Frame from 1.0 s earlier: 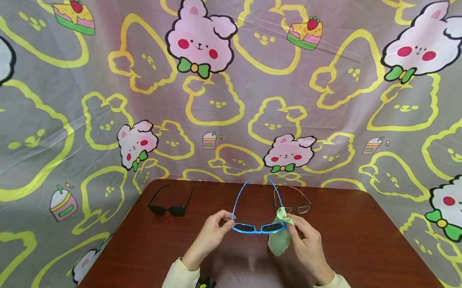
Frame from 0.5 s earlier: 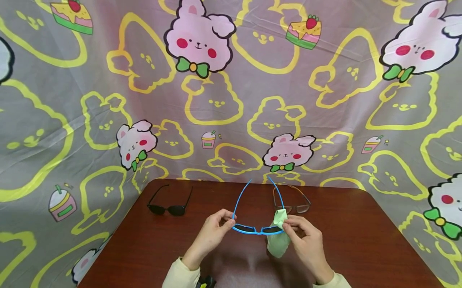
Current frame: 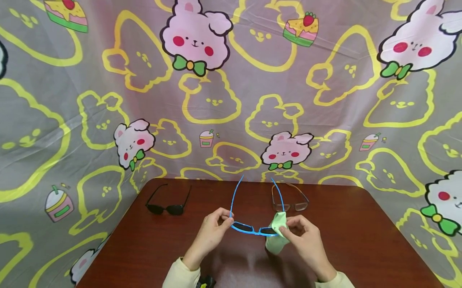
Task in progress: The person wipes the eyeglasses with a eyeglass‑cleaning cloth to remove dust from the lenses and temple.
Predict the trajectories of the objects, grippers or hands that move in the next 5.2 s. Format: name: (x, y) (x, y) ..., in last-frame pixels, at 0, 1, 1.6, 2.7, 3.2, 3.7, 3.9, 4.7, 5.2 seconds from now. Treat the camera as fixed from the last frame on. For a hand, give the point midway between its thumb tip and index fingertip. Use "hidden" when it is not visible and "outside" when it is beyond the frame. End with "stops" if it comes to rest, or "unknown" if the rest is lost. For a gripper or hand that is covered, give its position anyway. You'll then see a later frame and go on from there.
blue-framed sunglasses: (256, 230) (260, 233) (262, 234) (263, 243) stops
light green cleaning cloth: (277, 234) (278, 243) (279, 242) (289, 233) (291, 233) (293, 231) (293, 230) (293, 224) (295, 225)
left hand: (234, 220) (238, 225) (240, 227) (242, 234) (243, 236) (244, 237) stops
right hand: (283, 227) (286, 231) (290, 228) (294, 221) (296, 219) (297, 217) (297, 216) (298, 212) (300, 211)

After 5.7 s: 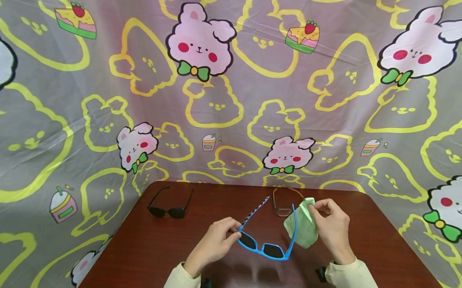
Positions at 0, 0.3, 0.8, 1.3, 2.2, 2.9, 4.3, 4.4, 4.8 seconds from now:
blue-framed sunglasses: (263, 244) (257, 230) (253, 217) (256, 218) (263, 219) (262, 218) (267, 221) stops
light green cleaning cloth: (302, 225) (305, 230) (294, 224) (289, 240) (272, 220) (271, 219) (278, 215) (279, 215) (287, 256)
left hand: (242, 233) (235, 222) (230, 214) (234, 215) (240, 219) (240, 218) (247, 224) stops
right hand: (312, 208) (310, 207) (299, 213) (289, 220) (273, 224) (272, 226) (277, 224) stops

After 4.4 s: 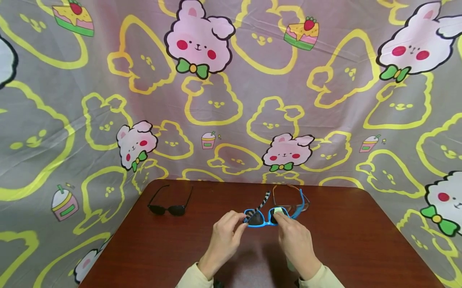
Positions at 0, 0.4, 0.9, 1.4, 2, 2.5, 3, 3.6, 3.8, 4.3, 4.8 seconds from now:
light green cleaning cloth: (279, 211) (288, 252) (289, 256) (287, 256) (287, 255) (289, 254) (278, 214) (277, 243) (278, 244) (281, 247) (260, 218)
right hand: (278, 220) (280, 219) (278, 222) (272, 223) (275, 218) (280, 218) (278, 221) (271, 219) (271, 218) (270, 218) (263, 223)

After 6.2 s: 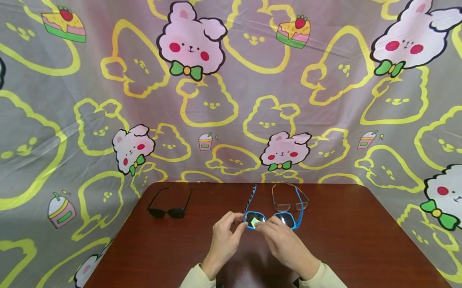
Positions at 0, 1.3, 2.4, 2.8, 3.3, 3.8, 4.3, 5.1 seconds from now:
blue-framed sunglasses: (271, 220) (274, 223) (276, 226) (275, 227) (273, 226) (264, 219) (256, 227) (247, 227)
light green cleaning cloth: (256, 222) (254, 220) (274, 255) (274, 256) (277, 259) (259, 229) (268, 246) (272, 229)
right hand: (256, 232) (255, 227) (258, 224) (260, 226) (261, 227) (260, 229) (258, 227) (269, 209)

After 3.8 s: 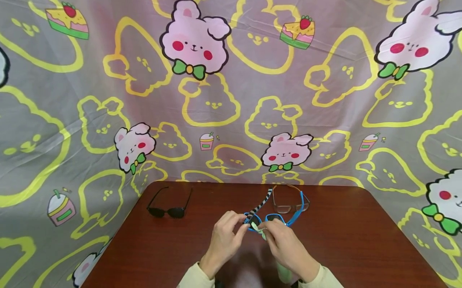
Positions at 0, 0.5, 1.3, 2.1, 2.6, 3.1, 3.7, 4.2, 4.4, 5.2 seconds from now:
blue-framed sunglasses: (266, 221) (257, 228) (248, 228) (249, 237) (250, 238) (251, 238) (251, 243) (248, 244) (246, 245) (242, 245)
light green cleaning cloth: (260, 230) (269, 248) (274, 231) (259, 217) (260, 226) (263, 231) (266, 242) (267, 243) (268, 244) (271, 243)
right hand: (261, 231) (259, 228) (270, 211) (256, 221) (255, 224) (257, 222) (259, 223) (258, 224) (261, 223) (266, 222)

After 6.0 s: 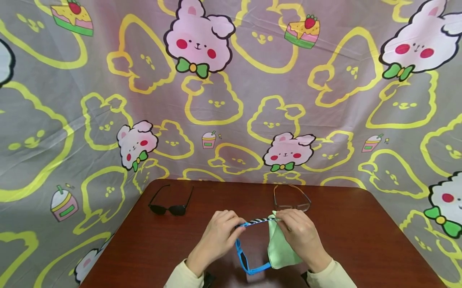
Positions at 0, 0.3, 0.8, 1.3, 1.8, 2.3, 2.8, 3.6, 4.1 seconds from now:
blue-framed sunglasses: (243, 248) (242, 249) (234, 249) (221, 240) (216, 223) (214, 214) (212, 215) stops
light green cleaning cloth: (282, 246) (283, 246) (286, 240) (298, 217) (294, 230) (288, 241) (286, 242) (293, 243) (296, 249)
left hand: (246, 227) (244, 229) (232, 224) (205, 216) (198, 212) (197, 209) (197, 208) (244, 201) (270, 203)
right hand: (275, 219) (277, 220) (290, 214) (309, 209) (307, 216) (298, 223) (297, 224) (304, 224) (305, 228)

